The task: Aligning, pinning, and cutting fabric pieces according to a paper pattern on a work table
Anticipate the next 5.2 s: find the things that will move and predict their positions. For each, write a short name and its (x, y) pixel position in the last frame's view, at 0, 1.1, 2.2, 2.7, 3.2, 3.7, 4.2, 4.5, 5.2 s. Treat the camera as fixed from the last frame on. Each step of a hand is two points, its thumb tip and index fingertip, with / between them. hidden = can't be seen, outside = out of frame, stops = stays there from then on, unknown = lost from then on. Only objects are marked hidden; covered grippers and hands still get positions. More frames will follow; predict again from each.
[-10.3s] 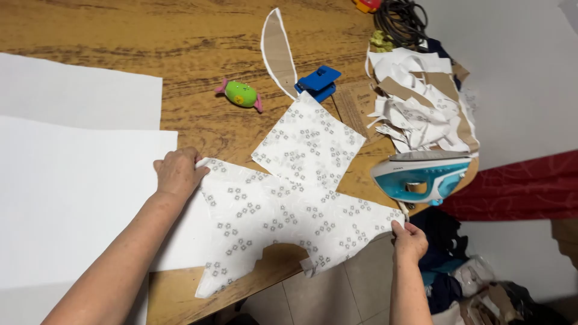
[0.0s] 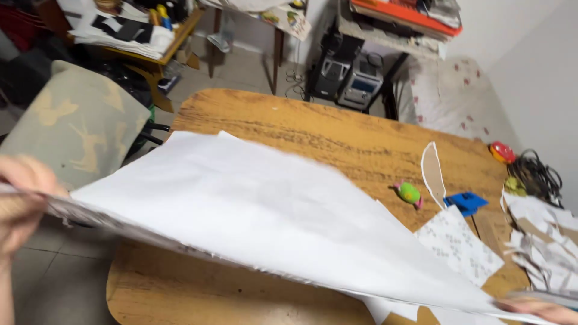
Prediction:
floral fabric yoke piece: (199, 253) (264, 273) (283, 276) (273, 276) stops
floral fabric yoke piece: (443, 311) (443, 311) (450, 305) (379, 291) (399, 297) (305, 186) (287, 221) (288, 219) (277, 225)
large white fabric panel: (271, 212) (276, 189) (233, 169) stops
left hand: (49, 195)/(35, 195) (166, 243)/(164, 235) (304, 304)/(312, 287) (374, 324)/outside (282, 294)/(288, 285) (174, 176)/(187, 182) (181, 232)/(192, 242) (199, 255)/(194, 237) (192, 255)/(189, 250)

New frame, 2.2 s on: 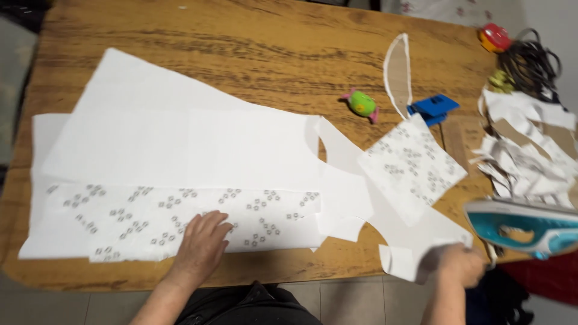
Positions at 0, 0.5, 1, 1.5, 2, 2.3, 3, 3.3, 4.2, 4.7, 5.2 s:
floral fabric yoke piece: (181, 221) (156, 226) (156, 226) (156, 226) (156, 226) (156, 226) (156, 226) (156, 226) (156, 226) (156, 226) hidden
floral fabric yoke piece: (402, 221) (289, 227) (315, 230) (183, 111) (210, 156) (215, 153) (205, 161) (195, 162) (174, 206) (193, 223) (209, 212)
left hand: (225, 243)/(231, 226) (275, 264)/(297, 273) (160, 246)/(167, 235) outside (56, 185)/(73, 194) (100, 206)/(85, 188) (96, 206)/(90, 202) (78, 199)/(76, 200) (2, 236)/(2, 232) (38, 216)/(34, 212) (89, 195)/(90, 188)
right hand: (461, 246)/(464, 246) outside/(269, 318) unknown

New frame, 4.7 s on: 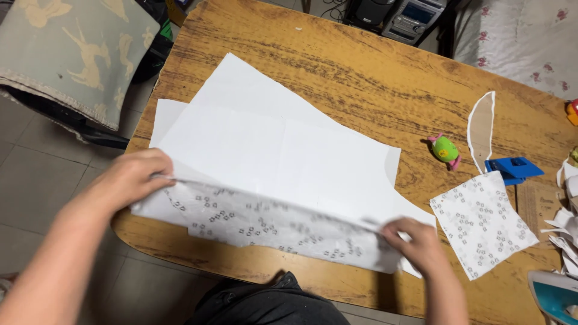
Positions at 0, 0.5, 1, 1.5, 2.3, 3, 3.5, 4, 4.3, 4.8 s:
floral fabric yoke piece: (275, 221) (274, 210) (253, 200) (245, 198) (264, 204) (268, 206) (276, 210) (272, 199) (272, 203) (277, 207)
left hand: (171, 183)/(167, 179) (189, 173)/(190, 166) (177, 168)/(178, 160) (179, 172)/(176, 167) (168, 164)/(164, 169) (176, 164)/(170, 155) (173, 195)/(175, 192) (181, 160)/(180, 156) (182, 162)/(181, 160) (177, 168)/(186, 162)
right hand: (386, 236)/(386, 235) (363, 213)/(364, 205) (264, 193)/(257, 178) (196, 167)/(195, 166) (263, 210)/(273, 182) (371, 221)/(373, 199) (375, 216)/(364, 195) (373, 211)/(366, 197) (372, 211)/(368, 203) (374, 218)/(377, 200)

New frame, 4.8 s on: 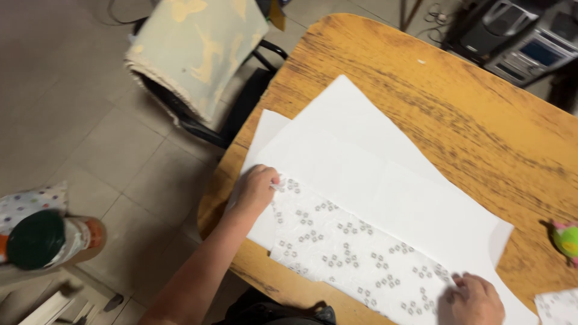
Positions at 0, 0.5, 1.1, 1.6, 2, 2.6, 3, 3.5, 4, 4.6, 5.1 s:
left hand: (264, 187)/(275, 184) (256, 193)/(270, 182) (253, 188)/(271, 183) (253, 189)/(270, 183) (251, 188)/(270, 183) (259, 192)/(271, 184) (276, 194)/(273, 189) (275, 185)/(270, 175) (263, 181)/(255, 174) (259, 179)/(251, 173) (260, 178)/(256, 165)
right hand: (455, 294)/(464, 275) (458, 303)/(496, 303) (465, 300)/(488, 299) (449, 320)/(455, 304) (460, 317)/(485, 320) (455, 305)/(466, 297) (463, 299)/(463, 319) (467, 299)/(466, 309) (468, 301)/(473, 297) (462, 292)/(465, 292) (470, 291)/(478, 284)

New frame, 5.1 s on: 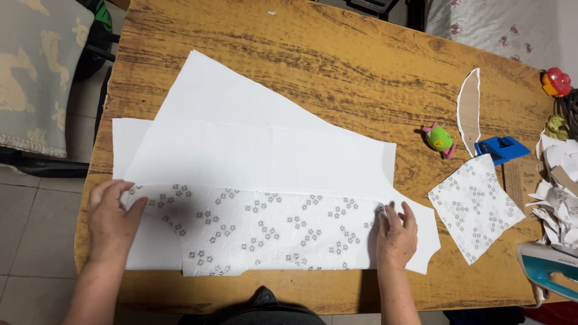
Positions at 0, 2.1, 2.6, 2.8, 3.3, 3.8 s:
right hand: (381, 216)/(386, 207) outside outside outside outside outside

